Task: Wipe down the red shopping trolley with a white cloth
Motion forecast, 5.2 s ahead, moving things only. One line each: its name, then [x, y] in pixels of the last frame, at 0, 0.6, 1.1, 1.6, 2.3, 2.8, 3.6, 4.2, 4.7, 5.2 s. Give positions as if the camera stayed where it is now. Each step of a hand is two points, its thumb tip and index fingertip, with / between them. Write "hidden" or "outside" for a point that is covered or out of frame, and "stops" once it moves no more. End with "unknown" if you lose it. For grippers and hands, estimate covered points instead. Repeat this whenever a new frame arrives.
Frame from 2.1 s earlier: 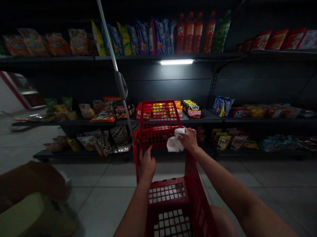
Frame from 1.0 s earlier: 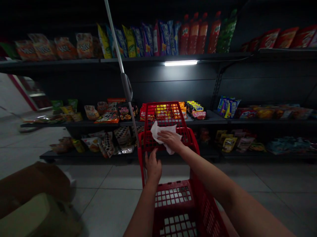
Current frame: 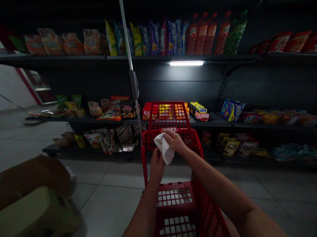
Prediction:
red shopping trolley: [174, 181] [174, 179] [175, 178] [175, 180] [179, 182] [183, 194] [190, 222] [186, 215] [182, 210] [182, 210]
white cloth: [165, 147] [176, 122] [177, 114] [169, 123] [200, 129] [202, 141] [206, 171] [194, 165] [185, 181] [174, 152]
right hand: [165, 138]/[161, 134] [175, 123]/[174, 118] [179, 115]/[177, 110] [174, 127]/[170, 125] [200, 128]/[201, 125] unknown

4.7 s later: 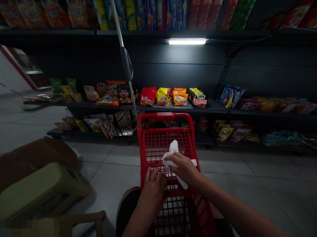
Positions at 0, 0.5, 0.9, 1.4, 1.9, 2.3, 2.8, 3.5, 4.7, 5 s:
red shopping trolley: [169, 178] [170, 178] [169, 177] [173, 180] [170, 179] [170, 179] [171, 179] [168, 175] [165, 170] [167, 171]
white cloth: [172, 156] [166, 134] [155, 132] [178, 131] [163, 137] [163, 154] [191, 161] [172, 131] [159, 135] [155, 136]
left hand: [161, 192]/[168, 180] [160, 194]/[167, 182] [161, 195]/[167, 180] [163, 193]/[169, 181] [164, 195]/[167, 178] [165, 194]/[166, 178] [165, 194]/[168, 182] [164, 195]/[166, 181] [164, 196]/[165, 179] [164, 198]/[165, 180]
right hand: [168, 166]/[162, 161] [165, 133]/[162, 132] [145, 137]/[142, 133] [177, 131]/[174, 127] [152, 138]/[148, 136] [150, 164]/[147, 164] [195, 159]/[191, 155] [162, 132]/[158, 125] unknown

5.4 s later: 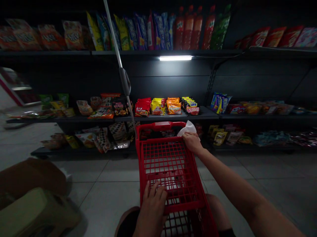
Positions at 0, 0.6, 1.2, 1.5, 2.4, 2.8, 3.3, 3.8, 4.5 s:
red shopping trolley: [169, 187] [172, 191] [174, 191] [173, 193] [173, 197] stops
white cloth: [188, 130] [154, 153] [163, 165] [159, 152] [152, 162] [156, 189] [156, 192] [163, 173] [172, 192]
left hand: [165, 212]/[168, 196] [165, 211]/[168, 195] [165, 212]/[168, 201] [162, 209]/[166, 202] [166, 211]/[170, 204] [167, 210]/[172, 204] [165, 213]/[172, 204] [166, 215]/[171, 208] [166, 216]/[171, 209]
right hand: [185, 138]/[182, 139] [158, 171]/[149, 162] [161, 184]/[158, 181] [151, 164]/[148, 160] [152, 165]/[148, 163] [152, 198]/[148, 201] [156, 201]/[150, 200] [167, 178]/[161, 174] [176, 197]/[171, 192]

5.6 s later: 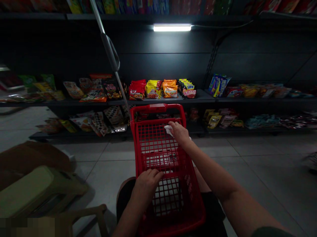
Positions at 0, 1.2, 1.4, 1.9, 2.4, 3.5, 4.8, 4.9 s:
white cloth: [169, 130] [177, 164] [177, 131] [181, 170] [176, 138] [176, 172] [156, 145] [158, 131]
left hand: [157, 180]/[163, 174] [156, 180]/[163, 174] [157, 180]/[163, 175] [157, 180]/[163, 174] [158, 180]/[163, 174] [155, 181]/[157, 181] stops
right hand: [170, 131]/[170, 127] [181, 165]/[181, 164] [178, 131]/[179, 131] [182, 168]/[183, 168] [178, 140]/[180, 140] [177, 172]/[176, 171] [152, 143]/[153, 141] [155, 131]/[155, 129]

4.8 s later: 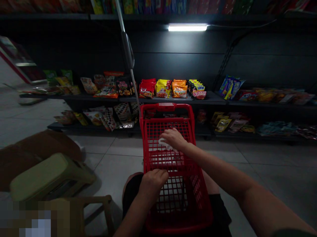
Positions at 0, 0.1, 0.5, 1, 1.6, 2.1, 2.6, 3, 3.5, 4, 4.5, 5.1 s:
red shopping trolley: [171, 163] [171, 163] [170, 163] [171, 163] [170, 164] [170, 163] [172, 164] [171, 163] [170, 163] [172, 160] [168, 145] [167, 134]
white cloth: [165, 143] [168, 130] [153, 155] [157, 158] [172, 125] [163, 150] [173, 134] [186, 135] [183, 169] [188, 132] [182, 175] [185, 154]
left hand: [162, 176]/[165, 177] [162, 175]/[165, 177] [161, 175]/[164, 176] [161, 175]/[165, 175] [161, 175]/[164, 178] [161, 176]/[164, 177] [162, 177]/[164, 179] [164, 177]/[165, 178] [164, 175]/[169, 171] [158, 161]/[161, 155] [155, 142]/[158, 139] [172, 155]/[171, 156]
right hand: [162, 141]/[162, 139] [164, 129]/[165, 127] [153, 156]/[149, 153] [151, 162]/[148, 158] [172, 122]/[172, 121] [160, 154]/[156, 154] [176, 139]/[174, 136] [188, 134]/[185, 133] [187, 171]/[186, 170] [191, 130]/[188, 126] [187, 171]/[183, 167] [189, 161]/[189, 153]

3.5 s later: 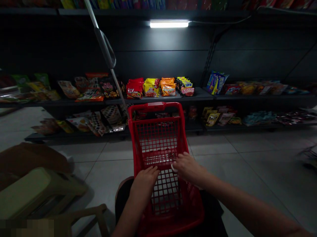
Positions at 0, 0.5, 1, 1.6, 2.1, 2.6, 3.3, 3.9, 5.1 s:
red shopping trolley: [161, 163] [163, 161] [159, 145] [157, 134] [152, 136] [148, 137] [152, 138] [154, 146] [164, 135]
white cloth: [174, 168] [177, 130] [173, 175] [176, 153] [182, 148] [178, 154] [170, 174] [179, 152] [165, 155]
left hand: [155, 177]/[160, 172] [148, 164]/[152, 156] [145, 144]/[147, 140] [162, 155]/[162, 156] [163, 154]/[160, 158] [167, 157]/[162, 159] [168, 162]/[163, 163] [166, 173]/[160, 175] [153, 146]/[151, 152]
right hand: [178, 169]/[177, 169] [180, 128]/[177, 124] [178, 169]/[174, 166] [180, 159]/[179, 151] [183, 151]/[186, 147] [178, 157]/[180, 154] [172, 168]/[172, 165] [183, 156]/[179, 151] [167, 156]/[165, 153]

